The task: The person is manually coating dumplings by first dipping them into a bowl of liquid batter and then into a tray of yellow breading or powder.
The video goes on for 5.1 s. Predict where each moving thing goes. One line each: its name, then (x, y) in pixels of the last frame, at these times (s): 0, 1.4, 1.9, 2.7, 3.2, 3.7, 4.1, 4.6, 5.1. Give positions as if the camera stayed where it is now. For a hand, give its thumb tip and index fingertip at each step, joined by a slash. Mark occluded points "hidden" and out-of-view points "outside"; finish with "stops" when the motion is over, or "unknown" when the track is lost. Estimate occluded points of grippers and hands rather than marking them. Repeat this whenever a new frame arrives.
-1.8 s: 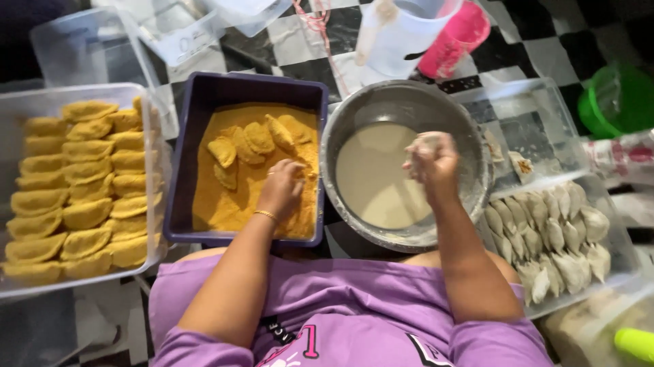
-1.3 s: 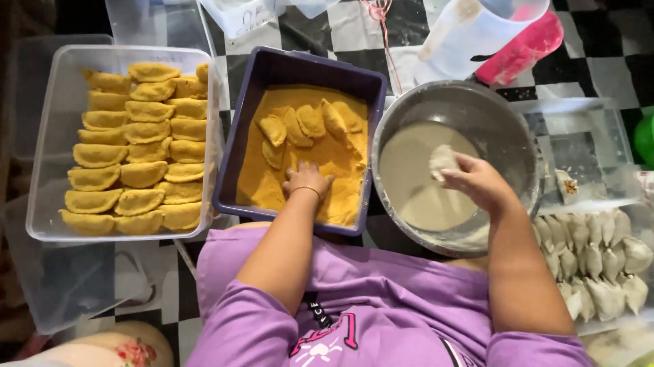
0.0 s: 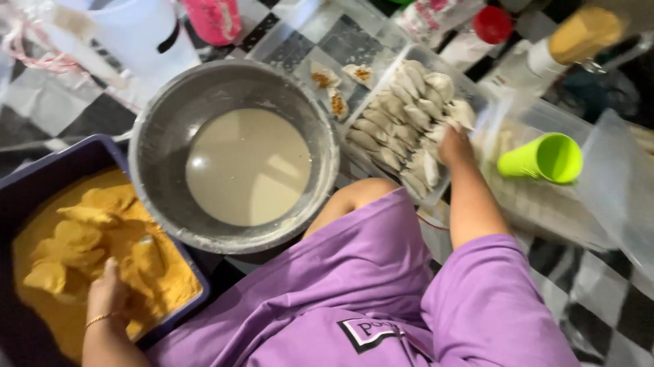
half-moon dumpling: (148, 255) (139, 267) (78, 256) (15, 285) (30, 291) stops
half-moon dumpling: (460, 115) (237, 175) (246, 177) (219, 165) (228, 167) (214, 169) (231, 164) (221, 162) (219, 151)
left hand: (110, 261)/(127, 285) (104, 254)/(115, 256) (103, 245)/(98, 254) (72, 255)/(43, 263) (102, 248)/(91, 248) (123, 243)/(117, 244) (134, 243)/(130, 242) (133, 246)/(128, 245) (169, 249)/(151, 243)
right hand: (445, 139)/(448, 124) (248, 171)/(250, 153) (249, 156)/(246, 165) (225, 157)/(233, 152) (237, 130)/(227, 144) (225, 161)/(223, 147) (242, 139)/(236, 140) (237, 154)/(224, 141) (229, 152)/(227, 123)

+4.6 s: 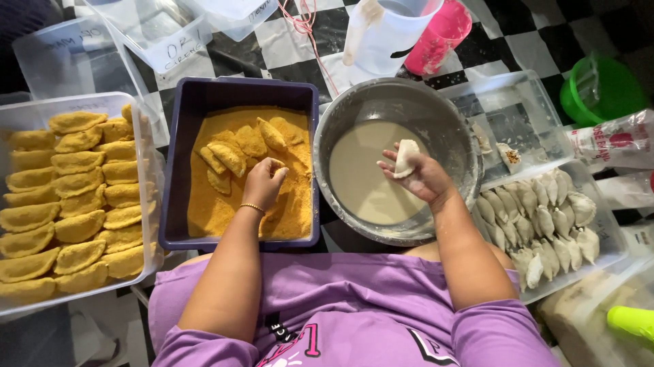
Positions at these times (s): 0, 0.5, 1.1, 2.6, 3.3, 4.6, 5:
half-moon dumpling: (406, 158) (411, 149) (322, 193) (285, 184) (225, 145) (259, 146) (259, 146)
half-moon dumpling: (533, 270) (533, 270) hidden (435, 160) (388, 155) (406, 149) (409, 160)
left hand: (288, 173)/(283, 171) (294, 193)/(281, 179) (331, 180)/(318, 182) (288, 201)/(283, 198) (244, 146)/(238, 142) (281, 186)/(266, 179) (281, 190)/(267, 182)
right hand: (406, 159)/(397, 144) (402, 154)/(410, 132) (304, 200)/(310, 195) (439, 167)/(438, 164) (390, 151)/(387, 147) (389, 167)/(403, 149) (420, 141)/(405, 145)

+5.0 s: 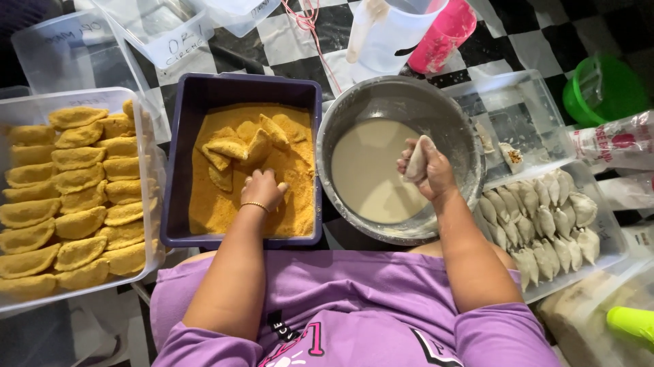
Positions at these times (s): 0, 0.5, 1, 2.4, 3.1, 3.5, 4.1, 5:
half-moon dumpling: (418, 159) (437, 162) (315, 187) (290, 193) (231, 142) (225, 143) (242, 132) (326, 154)
left hand: (285, 186)/(272, 178) (302, 190)/(277, 180) (292, 166)/(286, 188) (299, 186)/(290, 185) (242, 143)/(246, 160) (239, 140)/(215, 151) (245, 127)/(228, 122) (318, 143)/(311, 146)
right hand: (426, 138)/(411, 142) (433, 170)/(438, 158) (316, 180)/(316, 174) (410, 180)/(421, 165) (391, 167)/(389, 158) (395, 186)/(404, 164) (402, 171)/(402, 158) (369, 176)/(351, 158)

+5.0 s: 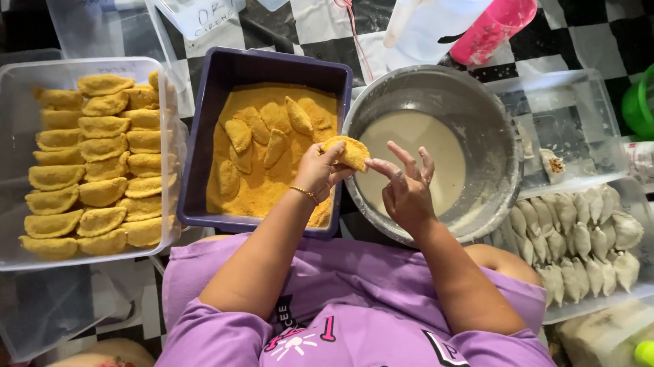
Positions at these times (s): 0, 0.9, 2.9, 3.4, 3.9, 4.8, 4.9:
half-moon dumpling: (346, 152) (345, 152) hidden hidden (225, 169) stops
half-moon dumpling: hidden hidden (601, 244) (634, 249) (442, 172) (414, 157) (419, 153)
right hand: (389, 183)/(372, 162) (387, 189)/(365, 168) (593, 244)/(604, 242) outside (437, 174)/(446, 162) (399, 170)/(405, 153) (401, 162)/(405, 156)

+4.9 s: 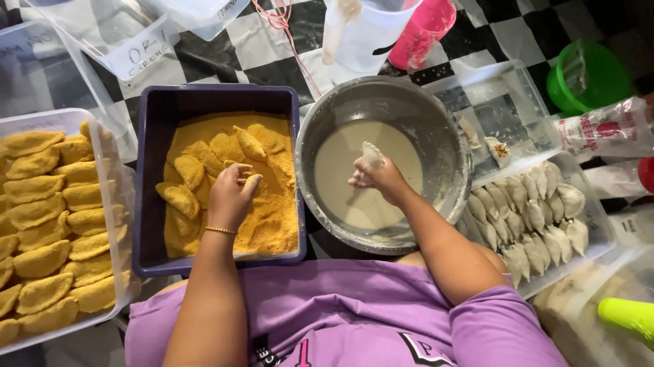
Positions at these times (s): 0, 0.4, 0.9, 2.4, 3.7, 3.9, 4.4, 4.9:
half-moon dumpling: (372, 156) (380, 157) (411, 157) (261, 204) (256, 194) (230, 181) (234, 163) (234, 163)
half-moon dumpling: hidden hidden hidden hidden (375, 177) (371, 179) (370, 163) (405, 144)
left hand: (262, 180)/(251, 172) (264, 181)/(254, 173) (272, 191)/(263, 181) (260, 213)/(238, 202) (268, 195)/(254, 189) (216, 169)/(194, 159) (266, 207)/(251, 210) (262, 198)/(249, 194)
right hand: (357, 167)/(359, 160) (376, 150)/(367, 150) (408, 161)/(412, 156) (487, 162)/(486, 154) (375, 181)/(380, 170) (367, 182)/(371, 170) (373, 163)/(363, 153) (389, 148)/(398, 125)

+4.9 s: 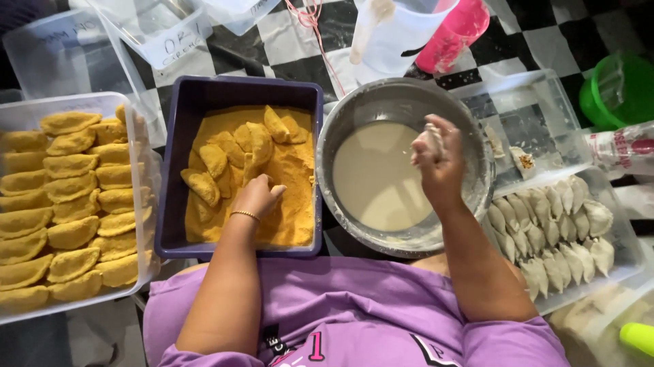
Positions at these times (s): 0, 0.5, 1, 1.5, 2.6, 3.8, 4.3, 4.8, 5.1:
half-moon dumpling: (430, 143) (383, 161) (285, 204) (284, 194) (275, 184) (272, 137) stops
half-moon dumpling: hidden hidden hidden hidden (408, 171) (437, 155) (442, 160) (444, 150) (446, 149)
left hand: (284, 190)/(271, 185) (294, 208)/(274, 213) (295, 198)/(289, 200) (270, 186)/(254, 200) (283, 193)/(273, 186) (278, 155)/(265, 148) (283, 155)/(271, 149) stops
right hand: (414, 146)/(425, 123) (381, 180)/(377, 159) (312, 189)/(311, 179) (539, 197)/(553, 197) (407, 172)/(410, 162) (450, 140)/(430, 137) (449, 138)/(433, 143) (454, 142)/(439, 135) (473, 136)/(447, 126)

